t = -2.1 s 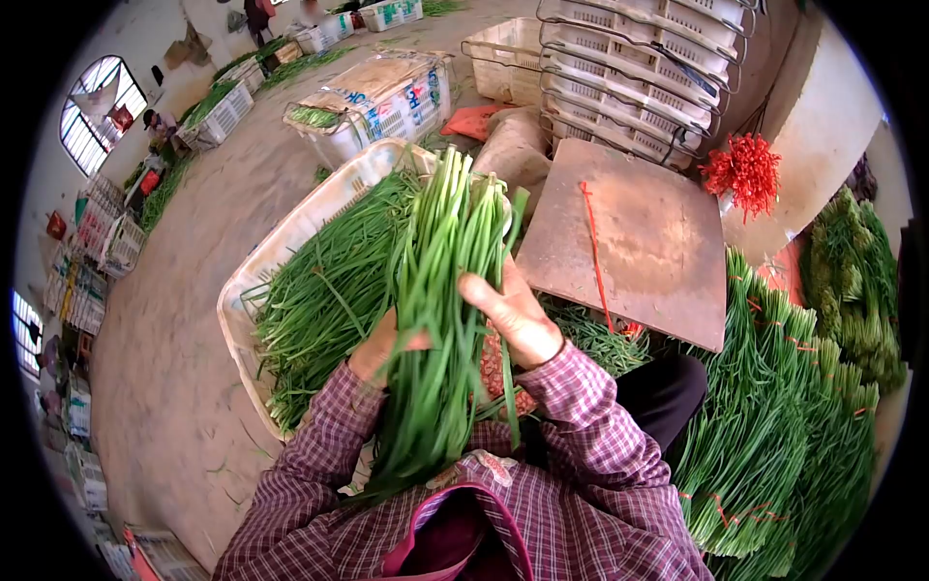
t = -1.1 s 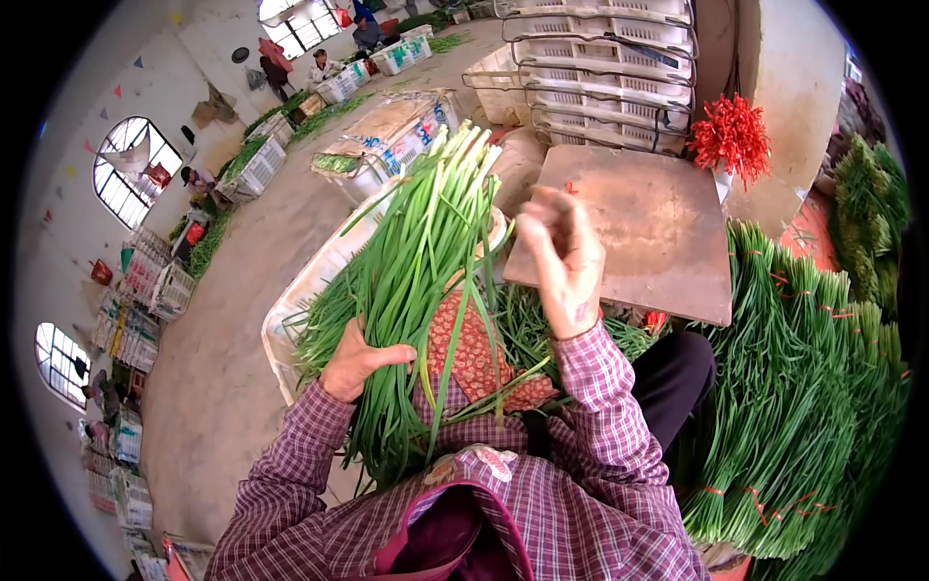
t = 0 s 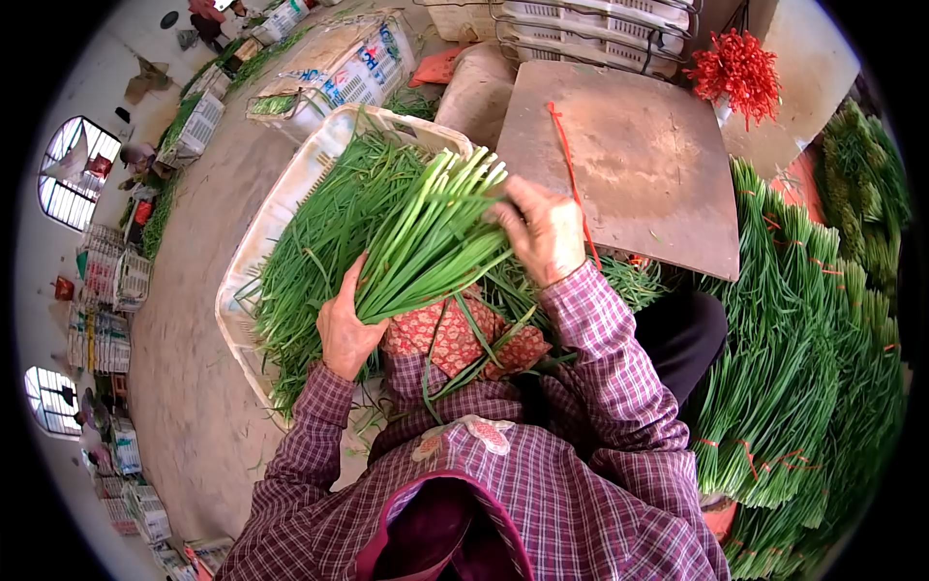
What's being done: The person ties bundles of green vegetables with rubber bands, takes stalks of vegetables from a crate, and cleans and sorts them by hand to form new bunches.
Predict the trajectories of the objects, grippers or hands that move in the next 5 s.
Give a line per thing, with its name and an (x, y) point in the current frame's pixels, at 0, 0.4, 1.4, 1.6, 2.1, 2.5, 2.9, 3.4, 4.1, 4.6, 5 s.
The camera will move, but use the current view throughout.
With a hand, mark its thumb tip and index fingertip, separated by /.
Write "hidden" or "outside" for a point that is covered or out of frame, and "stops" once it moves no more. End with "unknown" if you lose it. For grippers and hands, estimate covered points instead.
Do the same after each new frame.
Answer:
bunch of green garlic chives: (414, 250) (418, 248) (374, 224) (364, 215) (362, 219) (344, 214) (339, 215) (349, 216) (353, 219) (359, 222) (363, 223)
left hand: (389, 308)/(362, 252) (387, 309)/(363, 256) (326, 281)/(302, 227) (317, 273)/(291, 220) (309, 271)/(288, 215) (297, 268)/(267, 217) (287, 268)/(265, 216) (278, 270)/(269, 210) (303, 252)/(276, 198) (300, 256)/(281, 204) (306, 259)/(287, 204)
right hand: (490, 202)/(497, 202) (640, 180)/(648, 172) (581, 139)/(583, 133) (528, 177)/(537, 163) (476, 208)/(481, 194) (512, 210)/(530, 188) (538, 183)/(545, 178) (443, 178)/(457, 159) (456, 182)/(476, 177) (442, 188)/(487, 146) (431, 178)/(468, 144)

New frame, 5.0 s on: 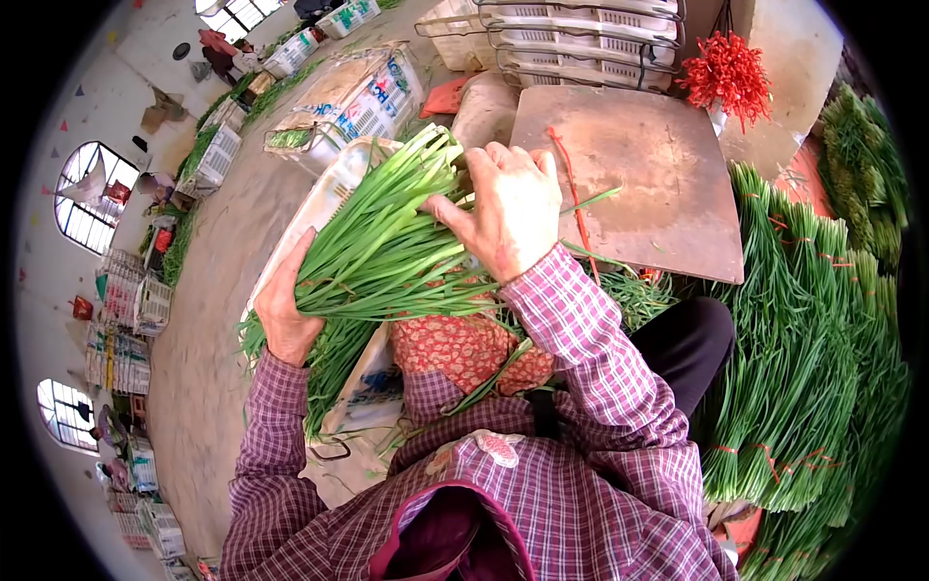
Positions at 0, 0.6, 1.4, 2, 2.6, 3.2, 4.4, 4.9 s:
bunch of green garlic chives: (377, 247) (378, 257) (367, 266) (369, 267) (370, 273) (376, 302) (326, 243) (366, 256)
left hand: (327, 280)/(308, 230) (321, 282)/(299, 236) (294, 288)/(308, 238) (296, 290)/(309, 242) (297, 295)/(299, 253) (295, 303)/(313, 269) (304, 318)/(289, 270) (332, 309)/(317, 260)
right hand: (435, 204)/(466, 171) (493, 187)/(495, 160) (445, 213)/(477, 204) (470, 244)/(488, 249) (485, 218)/(496, 221) (492, 195)/(483, 212) (603, 254)/(611, 248) (463, 181)/(477, 167)

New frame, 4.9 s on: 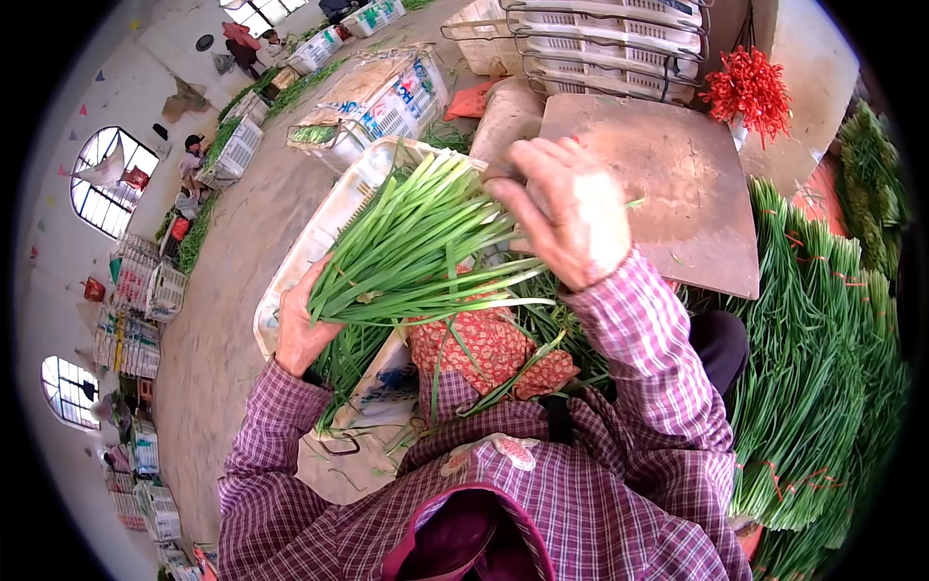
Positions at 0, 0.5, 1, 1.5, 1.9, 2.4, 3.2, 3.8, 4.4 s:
bunch of green garlic chives: (392, 254) (400, 262) (382, 254) (392, 249) (401, 251) (406, 240) (375, 252) (387, 273) (401, 289)
left hand: (355, 305)/(343, 256) (359, 302)/(346, 250) (343, 300)/(327, 255) (360, 292)/(343, 245) (369, 295)/(354, 247) (392, 273)/(373, 219) (366, 323)/(376, 303) (374, 346)/(394, 331) (391, 368)/(418, 351)
right hand: (499, 185)/(512, 173) (484, 200)/(507, 187) (642, 177)/(651, 176) (453, 246)/(463, 237) (512, 204)/(498, 208) (412, 255)/(430, 248) (557, 238)/(568, 232) (495, 202)/(503, 191) (410, 290)/(415, 253)

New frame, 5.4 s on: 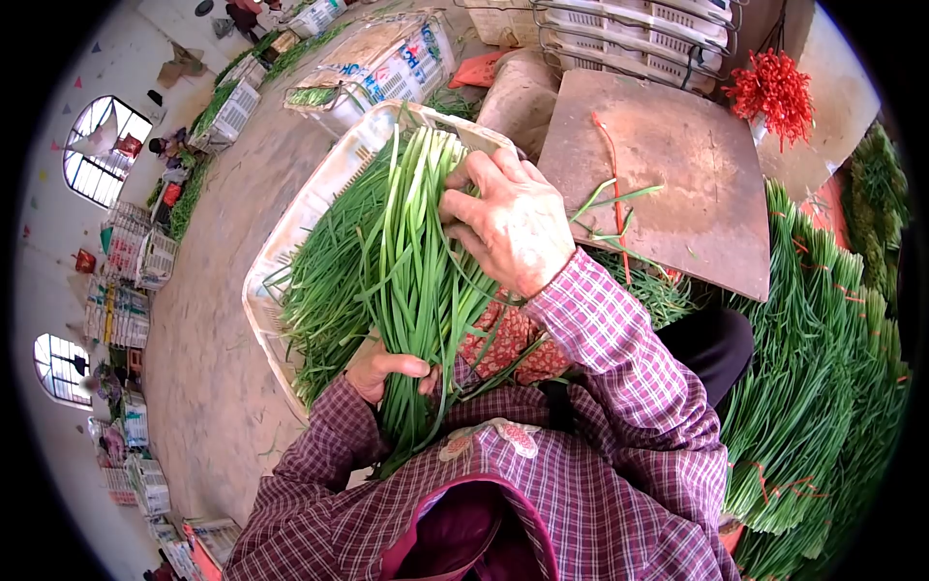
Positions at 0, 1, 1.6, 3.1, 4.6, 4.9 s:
bunch of green garlic chives: (417, 283) (433, 282) (422, 289) (372, 274) (395, 257) (465, 231)
left hand: (420, 370)/(443, 345) (405, 384)/(422, 357) (393, 382)/(407, 352) (357, 373)/(379, 350) (392, 351)/(419, 321) (490, 329)/(501, 307)
right hand: (459, 228)/(452, 206) (477, 208)/(481, 202) (610, 137)/(616, 128) (523, 200)/(520, 183) (544, 170)/(520, 186) (589, 121)/(523, 113)

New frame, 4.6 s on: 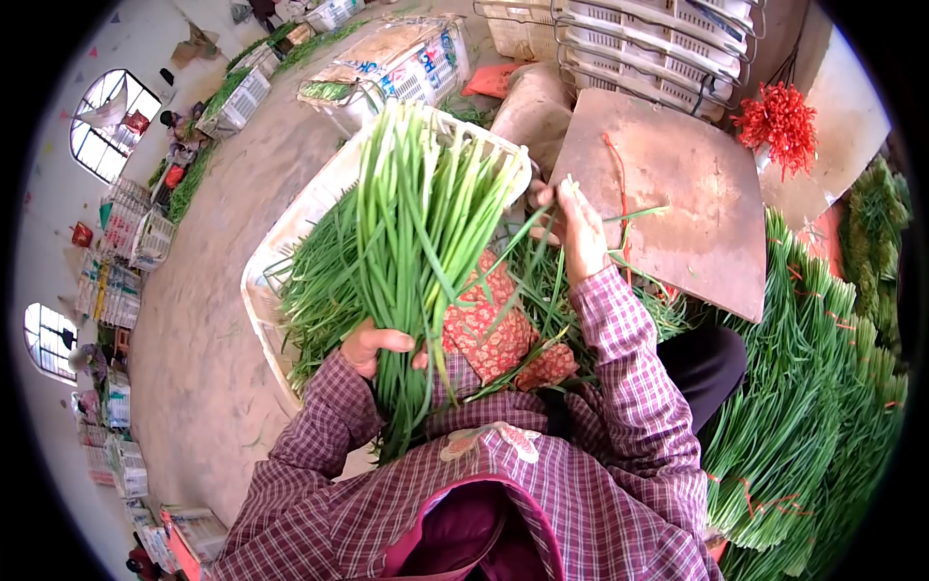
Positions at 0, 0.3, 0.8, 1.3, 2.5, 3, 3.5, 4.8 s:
bunch of green garlic chives: (414, 254) (489, 234) (551, 274) (492, 247) (448, 276) (398, 304) (430, 295) (440, 297)
left hand: (404, 346)/(431, 319) (507, 329)/(518, 309) (484, 377)/(503, 300) (473, 122)/(491, 105) (346, 125)/(361, 119) (299, 127)/(323, 111) (349, 166)/(384, 135) (405, 193)/(425, 144)
right hand: (564, 183)/(539, 196) (613, 141)/(550, 127) (620, 180)/(575, 168) (496, 173)/(506, 125) (625, 141)/(629, 135) (606, 118)/(617, 87) (408, 229)/(401, 181) (447, 212)/(449, 187)

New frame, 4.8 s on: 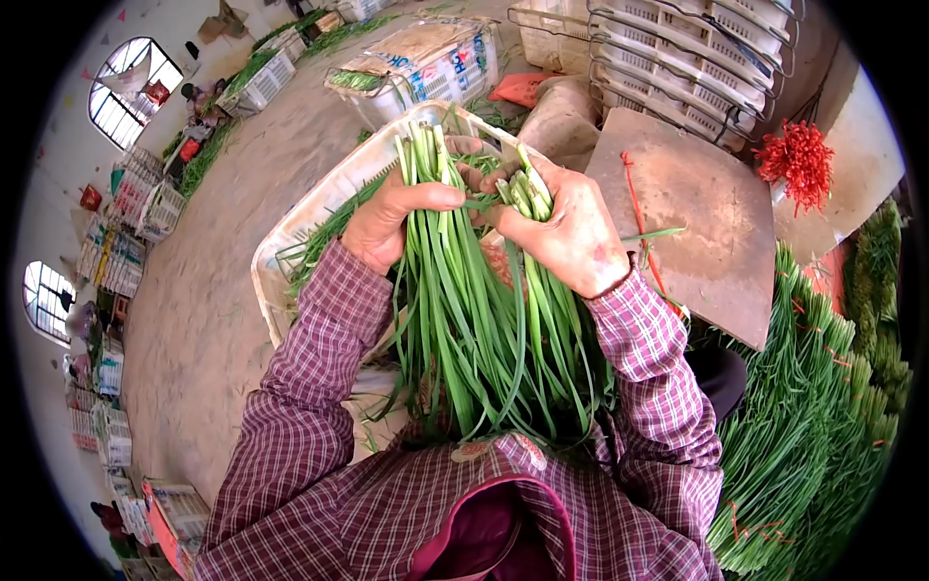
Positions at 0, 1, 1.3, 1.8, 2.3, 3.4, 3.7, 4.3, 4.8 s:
bunch of green garlic chives: (476, 298) (477, 299) (453, 312) (483, 290) (486, 318) (408, 185) (382, 176) (386, 182) (406, 195)
left hand: (454, 192)/(473, 145) (465, 222)/(480, 177) (442, 225)/(463, 188) (460, 205)/(485, 179) (458, 235)/(493, 206) (241, 68)/(249, 55) (247, 68)/(249, 56) (312, 68)/(316, 36) (334, 69)/(345, 33)
right hand: (495, 215)/(497, 191) (479, 197)/(488, 175) (549, 179)/(558, 162) (458, 157)/(476, 135) (430, 196)/(417, 161) (565, 265)/(560, 239) (642, 219)/(636, 192) (423, 149)/(427, 137) (426, 132)/(444, 122)

